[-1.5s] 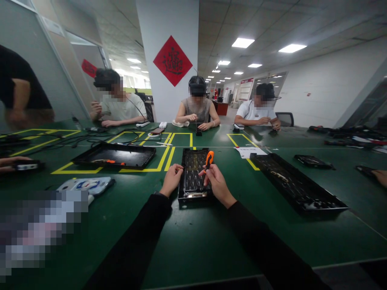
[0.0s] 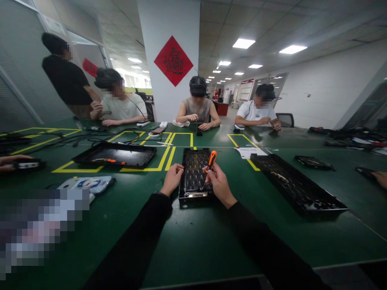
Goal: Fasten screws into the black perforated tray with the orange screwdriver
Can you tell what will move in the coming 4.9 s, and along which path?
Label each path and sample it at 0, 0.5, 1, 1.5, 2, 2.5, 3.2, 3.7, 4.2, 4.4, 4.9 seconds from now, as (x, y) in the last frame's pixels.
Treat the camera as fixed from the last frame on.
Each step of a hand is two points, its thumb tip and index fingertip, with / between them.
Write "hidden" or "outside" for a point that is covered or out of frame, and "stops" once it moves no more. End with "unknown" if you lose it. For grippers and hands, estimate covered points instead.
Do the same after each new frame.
orange and black screwdriver: (210, 164) (210, 163) (209, 164) (210, 163) (212, 164) (209, 161) (220, 168) (207, 163) (224, 164) (217, 166) (206, 162)
left hand: (182, 170)/(183, 169) (182, 169)/(183, 169) (189, 169)/(192, 177) (197, 175)/(202, 188) (197, 174)/(201, 187) (182, 168)/(182, 166) (193, 173)/(195, 171) (190, 172)/(193, 171) (192, 174)/(195, 171) (191, 175)/(194, 173) (186, 174)/(188, 173)
right hand: (209, 170)/(205, 166) (210, 171)/(206, 165) (208, 171)/(208, 162) (208, 171)/(208, 162) (211, 170)/(211, 162) (204, 163)/(204, 162) (214, 167)/(213, 166) (203, 164)/(201, 164) (218, 161)/(214, 164) (212, 165)/(211, 165) (201, 164)/(200, 164)

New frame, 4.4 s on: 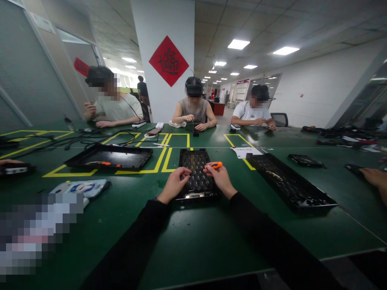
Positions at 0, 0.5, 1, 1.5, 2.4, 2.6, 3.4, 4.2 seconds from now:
orange and black screwdriver: (213, 167) (202, 163) (208, 163) (205, 164) (219, 171) (219, 171) (218, 169) (215, 168)
left hand: (188, 177)/(190, 174) (182, 175)/(185, 174) (183, 175)/(186, 174) (185, 175)/(188, 172) (192, 179)/(195, 174) (192, 179)/(195, 173) (191, 183)/(197, 171) (181, 171)/(181, 168)
right hand: (208, 165)/(207, 165) (197, 165)/(196, 165) (202, 165)/(201, 165) (200, 165)/(199, 165) (213, 170)/(210, 170) (213, 170)/(210, 170) (212, 171)/(209, 169) (211, 172)/(209, 173)

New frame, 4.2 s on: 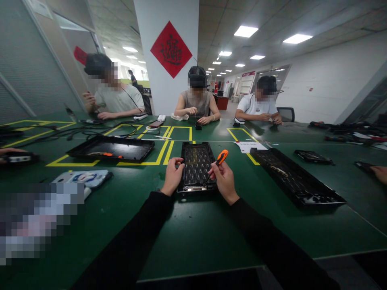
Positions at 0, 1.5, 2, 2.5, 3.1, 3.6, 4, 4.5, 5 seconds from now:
left hand: (183, 164)/(183, 161) (181, 162)/(180, 159) (181, 162)/(180, 160) (181, 162)/(180, 160) (181, 162)/(180, 160) (181, 163)/(180, 160) (179, 163)/(179, 161) (177, 170)/(173, 172) (178, 170)/(174, 172)

